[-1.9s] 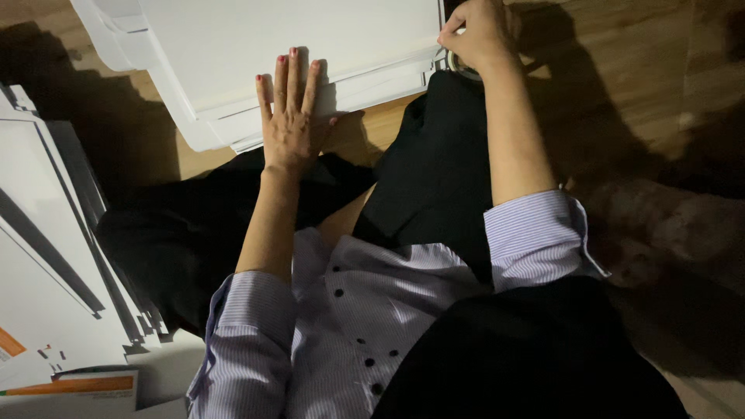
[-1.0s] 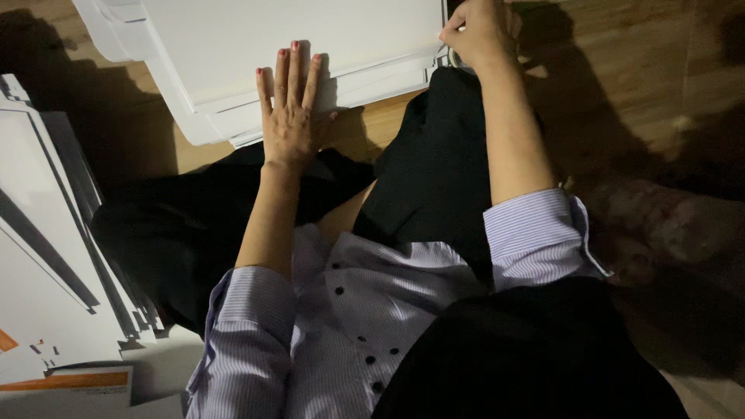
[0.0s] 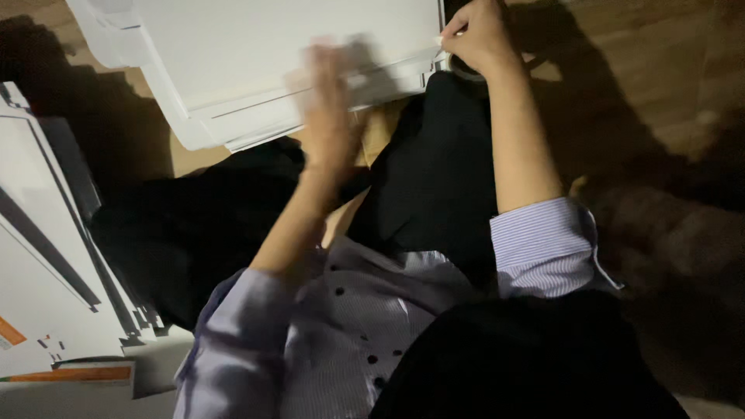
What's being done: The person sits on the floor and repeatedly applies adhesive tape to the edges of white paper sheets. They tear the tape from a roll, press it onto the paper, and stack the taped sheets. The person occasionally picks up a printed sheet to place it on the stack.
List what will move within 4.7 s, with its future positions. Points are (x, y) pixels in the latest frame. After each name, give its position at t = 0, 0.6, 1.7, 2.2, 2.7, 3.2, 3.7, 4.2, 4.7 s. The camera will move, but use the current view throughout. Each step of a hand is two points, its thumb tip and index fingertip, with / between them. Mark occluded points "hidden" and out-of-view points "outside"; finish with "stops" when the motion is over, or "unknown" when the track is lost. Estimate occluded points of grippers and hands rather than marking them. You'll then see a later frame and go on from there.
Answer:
roll of white tape: (464, 68) (512, 8) (469, 100) hidden hidden hidden (157, 324) (194, 342) (262, 278)
white die-cut sheet with printed side: (285, 35) (285, 35) (285, 35) outside (140, 87) outside outside outside outside
left hand: (369, 106)/(335, 54) (422, 63)/(435, 32) (320, 97)/(307, 50) (313, 76)/(317, 77) (169, 189)/(71, 189) outside (30, 394)/(34, 386) (14, 364)/(23, 364) outside
right hand: (445, 40)/(441, 37) (443, 17)/(440, 6) (370, 102)/(386, 66) (372, 89)/(383, 58) (284, 60)/(265, 39) unknown

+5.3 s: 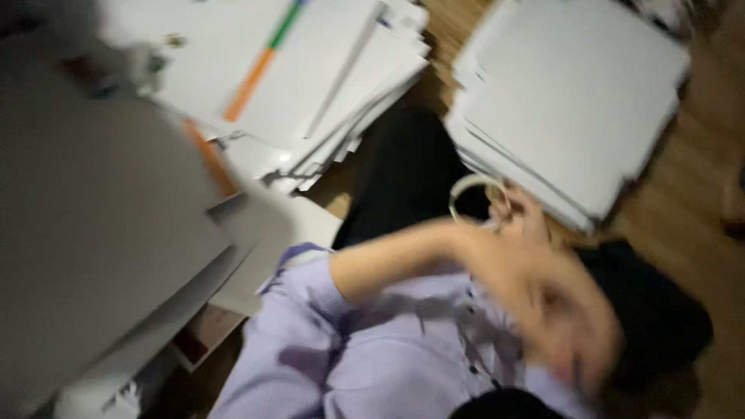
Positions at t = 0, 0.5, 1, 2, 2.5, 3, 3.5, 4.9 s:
roll of white tape: (478, 203) (513, 194) (560, 224) (467, 143) (473, 143) (468, 146) (466, 147) hidden
left hand: (545, 350)/(594, 350) (443, 128)/(450, 94) (454, 138)/(467, 108) (446, 124)/(452, 113) (459, 124)/(454, 124) (443, 121)/(449, 120) (444, 122)/(451, 120) (459, 122)/(451, 117)
right hand: (507, 197)/(501, 187) (518, 164)/(525, 161) (594, 206)/(584, 215) (470, 124)/(470, 123) (467, 121)/(474, 120) (469, 123)/(468, 125) stops

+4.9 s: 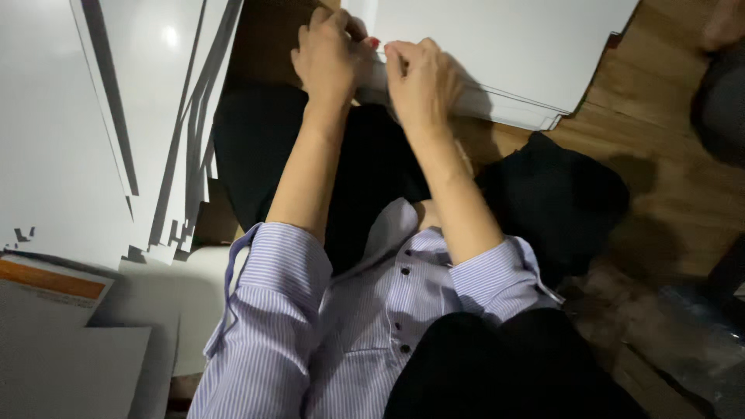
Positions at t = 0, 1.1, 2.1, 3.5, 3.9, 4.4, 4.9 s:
roll of white tape: hidden (589, 142) (585, 130) (646, 146) (588, 132) (581, 134) (580, 136)
right hand: (391, 49)/(394, 57) (590, 112)/(588, 114) (588, 108)/(587, 111) (652, 123)/(650, 122) (594, 101)/(593, 102) (587, 104)/(585, 104) (583, 106)/(581, 109)

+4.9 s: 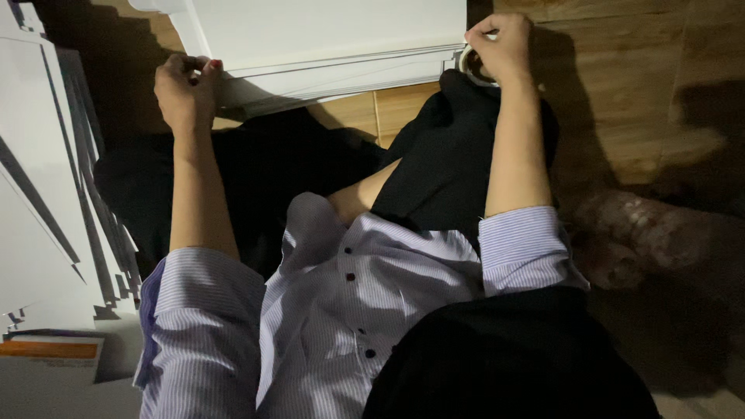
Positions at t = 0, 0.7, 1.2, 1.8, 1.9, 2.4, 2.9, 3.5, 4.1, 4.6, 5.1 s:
roll of white tape: (482, 64) (480, 64) (477, 66) (470, 63) (469, 62) (464, 60) (466, 65) (466, 62) (481, 56) (531, 24) (495, 52)
left hand: (215, 63)/(207, 68) (216, 65)/(208, 68) (215, 62)/(208, 69) (285, 52)/(263, 19) (373, 81)/(377, 23) (301, 85)/(227, 56) (430, 80)/(451, 28) (422, 64)/(451, 28) (430, 57)/(453, 27) (435, 40)/(447, 17) (373, 61)/outside
right hand: (469, 32)/(468, 36) (466, 34)/(465, 36) (467, 33)/(466, 37) (469, 30)/(469, 31) (469, 27)/(469, 31) (466, 31)/(464, 32) (464, 34)/(462, 33) (468, 37)/(464, 31) (471, 33)/(468, 32) (477, 31)/(473, 26) outside

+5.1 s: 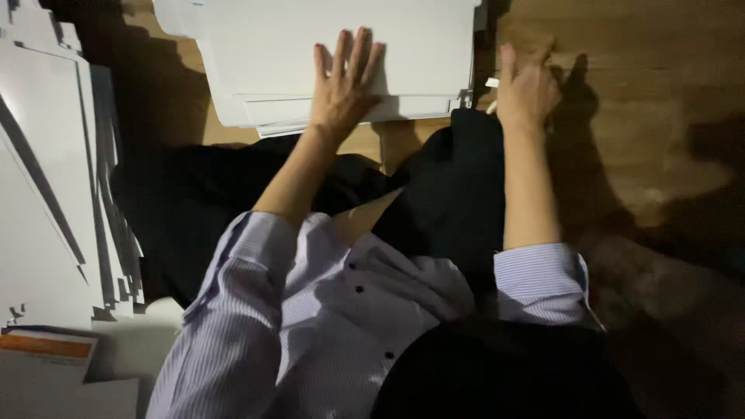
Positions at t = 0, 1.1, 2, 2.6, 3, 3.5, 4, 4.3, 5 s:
roll of white tape: (497, 102) (495, 113) (477, 118) (360, 143) (274, 124) (246, 122) stops
white die-cut sheet with printed side: (343, 40) outside outside outside stops
left hand: (383, 102)/(381, 42) outside (46, 196)/(60, 177) (100, 107)/(111, 91) (216, 100)/(215, 104) (211, 92)/(208, 96) (214, 94)/(214, 93) (216, 95)/(217, 93) (228, 86)/(220, 90)
right hand: (508, 44)/(553, 39) (536, 58)/(536, 49) (480, 82)/(488, 68) (337, 121)/(343, 115) (260, 103)/(262, 106) (221, 84)/(225, 92) stops

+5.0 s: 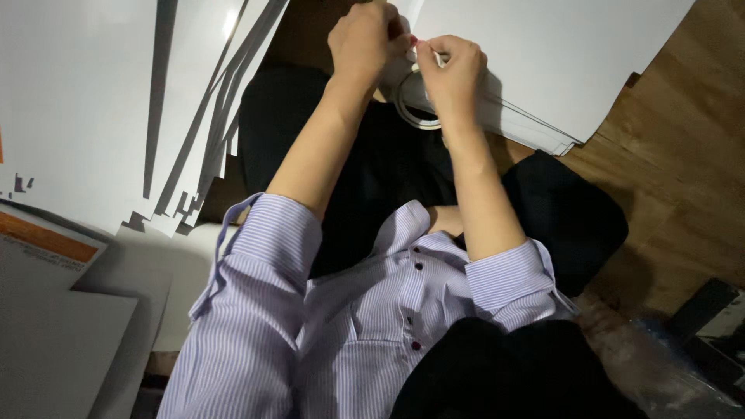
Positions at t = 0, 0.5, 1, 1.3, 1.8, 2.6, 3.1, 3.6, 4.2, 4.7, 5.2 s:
roll of white tape: (421, 100) (485, 122) (552, 145) (593, 164) (622, 177) (599, 171) (596, 169) (599, 169) (607, 171) (600, 166) (592, 163)
right hand: (423, 44)/(428, 59) (434, 48)/(474, 21) (540, 107)/(544, 109) (587, 138)/(589, 137) (620, 153)/(621, 153) (603, 144)/(605, 147) (601, 143)/(602, 146) (606, 144)/(608, 145) (618, 148)/(618, 149) (603, 145)/(604, 146) (594, 143)/(595, 143)

